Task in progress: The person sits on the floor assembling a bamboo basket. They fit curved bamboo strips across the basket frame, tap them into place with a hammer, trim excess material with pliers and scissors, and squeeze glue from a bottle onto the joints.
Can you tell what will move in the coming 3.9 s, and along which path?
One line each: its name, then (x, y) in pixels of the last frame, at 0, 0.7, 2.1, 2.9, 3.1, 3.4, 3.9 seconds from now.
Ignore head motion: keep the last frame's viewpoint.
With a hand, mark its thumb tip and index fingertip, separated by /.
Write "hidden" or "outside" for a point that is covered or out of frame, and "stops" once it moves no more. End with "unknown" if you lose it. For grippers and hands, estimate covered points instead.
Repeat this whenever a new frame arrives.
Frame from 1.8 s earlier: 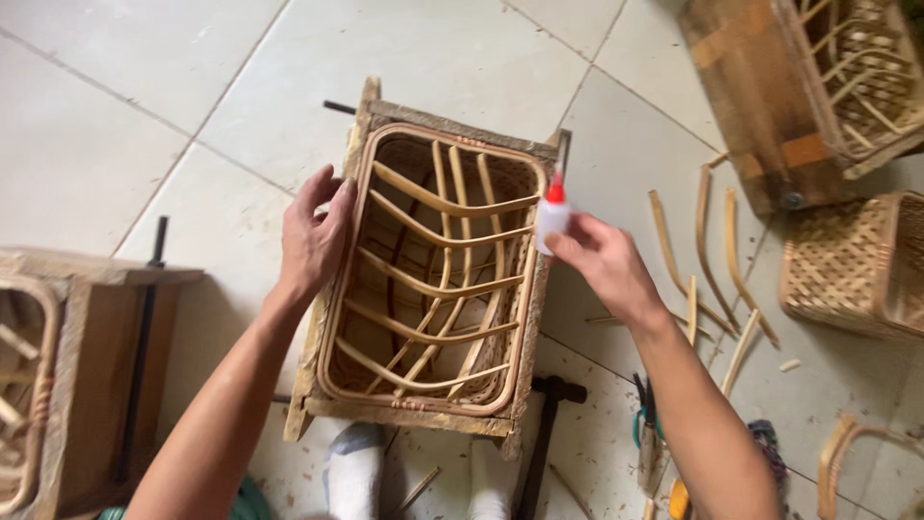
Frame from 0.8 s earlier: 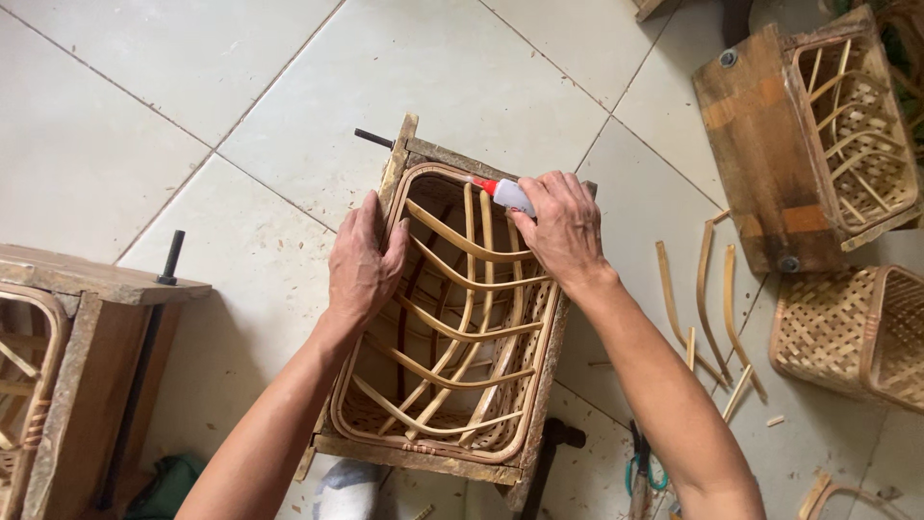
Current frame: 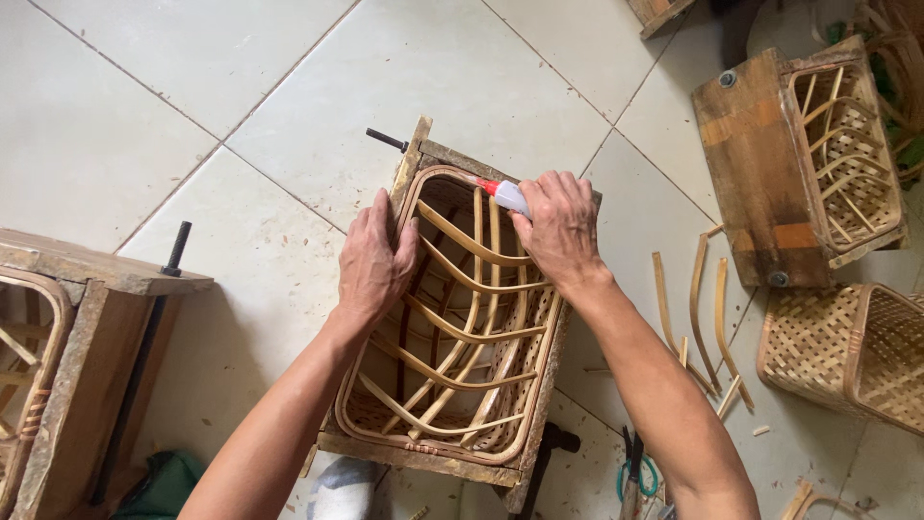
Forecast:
small white glue bottle with red nozzle: (508, 196) (532, 206) (591, 233) (580, 335) (568, 323) (571, 317) (561, 362)
left hand: (412, 223)/(379, 189) (409, 223)/(377, 186) (401, 224)/(366, 185) (393, 230)/(373, 204) (370, 297)/(343, 255) (326, 434)/(302, 385) (331, 445)/(312, 390)
right hand: (513, 216)/(522, 188) (539, 224)/(547, 200) (598, 248)/(608, 229) (584, 334)/(565, 329) (576, 325)/(559, 334) (578, 317)/(559, 329) (569, 364)/(551, 374)

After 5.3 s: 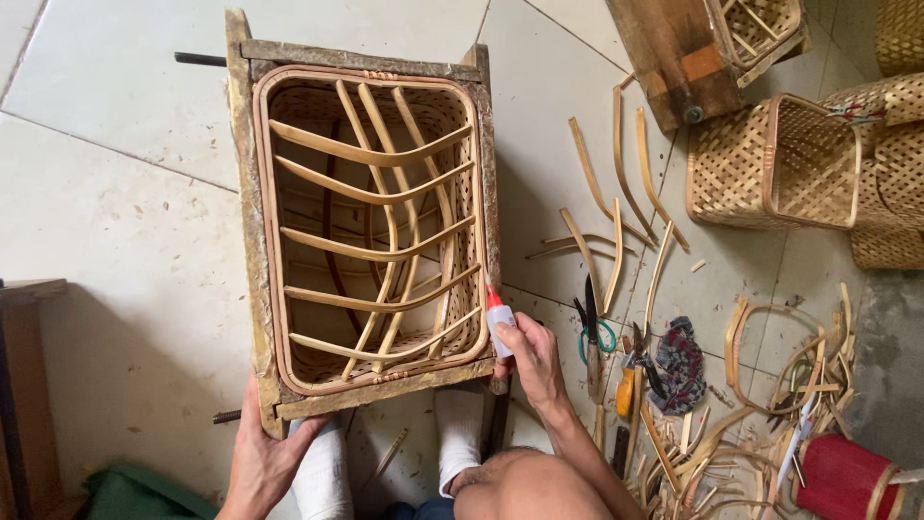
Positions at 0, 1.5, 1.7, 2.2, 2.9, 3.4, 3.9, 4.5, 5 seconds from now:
small white glue bottle with red nozzle: (500, 324) (510, 370) (516, 366) (492, 370) (452, 368) (425, 368) (407, 368) (394, 362) (312, 287)
left hand: (325, 413)/(272, 361) (316, 386)/(287, 350) (315, 386)/(286, 350) (316, 382)/(279, 338) (322, 379)/(276, 322) (324, 377)/(271, 317) (326, 375)/(274, 319) (321, 380)/(275, 322) (302, 354)/(284, 322)
right hand: (506, 326)/(497, 339) (520, 385)/(517, 348) (526, 381)/(524, 348) (505, 386)/(502, 350) (472, 386)/(460, 349) (442, 385)/(434, 351) (425, 387)/(418, 351) (416, 372)/(403, 338) (335, 271)/(298, 257)

